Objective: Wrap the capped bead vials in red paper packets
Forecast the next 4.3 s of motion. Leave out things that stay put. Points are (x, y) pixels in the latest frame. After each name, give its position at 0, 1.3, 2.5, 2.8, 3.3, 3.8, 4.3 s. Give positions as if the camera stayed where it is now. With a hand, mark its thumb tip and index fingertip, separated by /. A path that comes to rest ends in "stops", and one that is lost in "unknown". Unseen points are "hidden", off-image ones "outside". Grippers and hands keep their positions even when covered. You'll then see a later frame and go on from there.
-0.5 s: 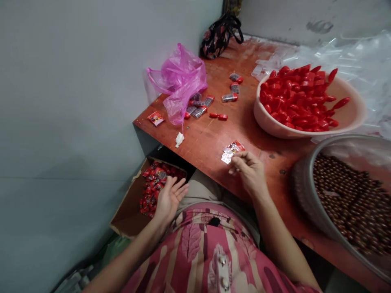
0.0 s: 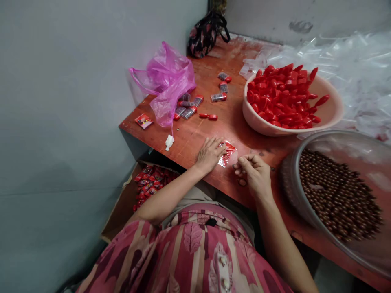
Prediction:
red paper packet: (227, 151) (190, 139) (202, 133) (209, 132) (213, 135) (217, 146) (218, 149)
red-capped bead vial: (218, 97) (214, 96) (215, 149) (216, 149) (218, 150) (217, 158) (216, 162)
left hand: (226, 152)/(229, 148) (195, 138)/(195, 145) (211, 135)/(210, 142) (217, 141)/(218, 145) (221, 143)/(220, 150) (223, 153)/(221, 158) (223, 158)/(220, 162)
right hand: (240, 157)/(241, 162) (207, 88)/(216, 86) (211, 154)/(216, 152) (213, 155)/(216, 153) (215, 154)/(220, 154) (224, 146)/(228, 141) (234, 135)/(235, 134)

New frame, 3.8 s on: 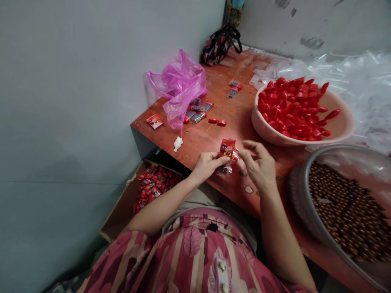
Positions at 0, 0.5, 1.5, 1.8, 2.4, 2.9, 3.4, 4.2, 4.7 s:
red paper packet: (227, 151) (228, 154) (223, 138) (223, 140) (226, 142) (226, 140) (227, 140) (219, 150) (153, 180)
left hand: (232, 158)/(229, 163) (232, 163)/(228, 167) (230, 148)/(229, 153) (231, 148)/(229, 153) (234, 152)/(230, 154) (226, 147)/(229, 156) (228, 149)/(230, 157) (225, 154)/(225, 162) (159, 179)/(167, 178)
right hand: (234, 152)/(237, 147) (245, 142)/(246, 140) (230, 165)/(231, 163) (230, 167)/(232, 164) (230, 165)/(232, 165) (232, 164)/(234, 165) (233, 163)/(235, 168) (224, 165)/(229, 166) (221, 164)/(225, 166)

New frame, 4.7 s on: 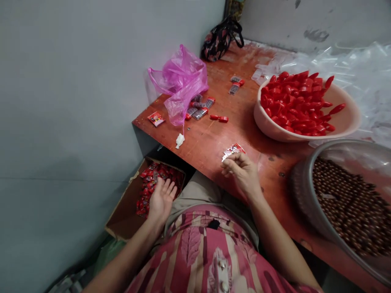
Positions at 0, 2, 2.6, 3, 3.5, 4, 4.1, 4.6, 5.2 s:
red paper packet: hidden (210, 139) (195, 146) (192, 149) (200, 147) (211, 142) (215, 142) (225, 138) (229, 143)
red-capped bead vial: (234, 89) hidden (218, 125) (220, 128) (208, 164) (215, 160) (219, 158) (233, 161) (239, 162)
red-capped bead vial: (237, 81) (229, 83) (219, 120) stops
left hand: (162, 175)/(170, 175) (208, 137)/(205, 147) (199, 144)/(197, 148) (192, 144)/(192, 147) (198, 142)/(199, 144) (212, 141)/(215, 145) (215, 142)/(218, 146) (234, 150)/(232, 152) (238, 154)/(235, 160)
right hand: (224, 160)/(228, 162) (226, 83)/(226, 81) (227, 116)/(225, 111) (223, 128)/(230, 132) (218, 164)/(225, 164) (221, 162)/(226, 162) (223, 161)/(228, 162) (232, 160)/(234, 161) (233, 160)/(237, 162)

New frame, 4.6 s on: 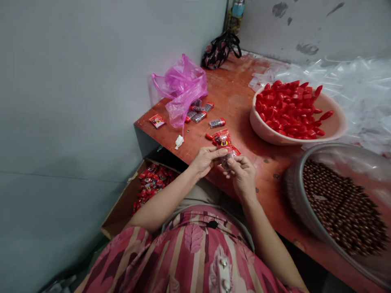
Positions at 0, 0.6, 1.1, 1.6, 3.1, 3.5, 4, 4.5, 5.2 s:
red paper packet: (222, 139) (225, 144) (233, 162) (218, 139) (152, 169) hidden hidden hidden hidden
red paper packet: hidden hidden hidden hidden hidden (229, 154) (229, 155) (229, 153) (200, 147)
pair of red plastic caps: (210, 137) (210, 137) (210, 137) hidden (214, 138) (248, 104) hidden hidden hidden
left hand: (229, 151)/(228, 152) (234, 154)/(231, 160) (232, 171)/(225, 174) (225, 146)/(225, 152) (157, 167)/(167, 167) (215, 160)/(217, 152) (229, 153)/(230, 149) (228, 146)/(226, 153) (202, 141)/(200, 149)
right hand: (228, 160)/(231, 162) (229, 161)/(233, 162) (234, 148)/(235, 153) (225, 166)/(229, 164) (212, 146)/(215, 144) (248, 117)/(253, 108) (240, 146)/(242, 143) (232, 147)/(238, 141) (212, 118)/(225, 121)

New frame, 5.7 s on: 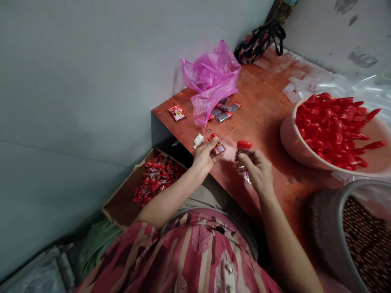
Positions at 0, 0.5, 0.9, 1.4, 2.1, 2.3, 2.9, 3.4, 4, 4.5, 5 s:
red paper packet: (216, 145) (238, 147) (249, 148) (253, 150) (253, 167) (246, 161) (242, 146) (242, 158) hidden hidden hidden
red paper packet: hidden hidden hidden hidden hidden hidden hidden hidden (256, 169) (258, 168) (228, 152)
red-capped bead vial: (244, 151) (245, 166) (254, 169) (259, 171) (250, 176) (247, 177) (252, 170) (252, 176) hidden hidden hidden
left hand: (216, 137)/(215, 141) (242, 146)/(236, 151) (257, 159)/(252, 160) (261, 162)/(255, 164) (253, 176)/(239, 179) (251, 170)/(240, 174) (252, 157)/(246, 159) (253, 172)/(245, 174) (252, 179)/(255, 170) (258, 171)/(263, 163) (230, 148)/(225, 155)
right hand: (239, 153)/(239, 153) (240, 169)/(239, 169) (248, 171)/(247, 170) (252, 170)/(251, 170) (260, 159)/(262, 161) (278, 153)/(273, 155) (245, 173)/(246, 172) (241, 178)/(252, 169) (276, 172)/(275, 173) (269, 166)/(270, 161) (236, 126)/(236, 126)

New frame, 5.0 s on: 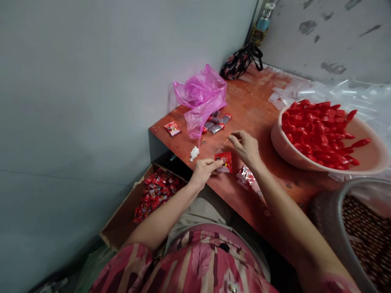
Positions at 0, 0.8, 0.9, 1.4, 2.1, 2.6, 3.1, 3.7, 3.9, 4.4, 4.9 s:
red paper packet: (224, 162) (194, 130) (197, 136) (208, 154) (230, 155) (244, 158) (251, 156) (245, 158) (247, 162) (229, 171) hidden
red-capped bead vial: (225, 119) (225, 119) (225, 119) (236, 123) (246, 175) (255, 180) (262, 179) (259, 181) (258, 182) (246, 190) hidden
red-capped bead vial: (216, 128) (222, 149) (230, 156) (241, 159) stops
red-capped bead vial: (208, 126) (217, 136) (224, 142) (230, 148) stops
red-capped bead vial: (216, 120) (218, 127) (225, 132) (232, 138) stops
left hand: (224, 158)/(221, 166) (196, 129)/(193, 135) (198, 134)/(197, 140) (209, 150)/(207, 153) (235, 155)/(231, 159) (256, 166)/(249, 166) (260, 168)/(255, 169) (259, 170)/(252, 172) (261, 175)/(253, 177) (235, 182)/(233, 181) (250, 182)/(252, 172)
right hand: (229, 136)/(228, 136) (214, 142)/(213, 132) (221, 146)/(220, 135) (231, 120)/(238, 124) (241, 179)/(243, 178) (248, 181)/(248, 177) (252, 179)/(252, 177) (249, 179)/(249, 178) (249, 180)/(251, 179) (245, 185)/(248, 181) (280, 182)/(277, 184)

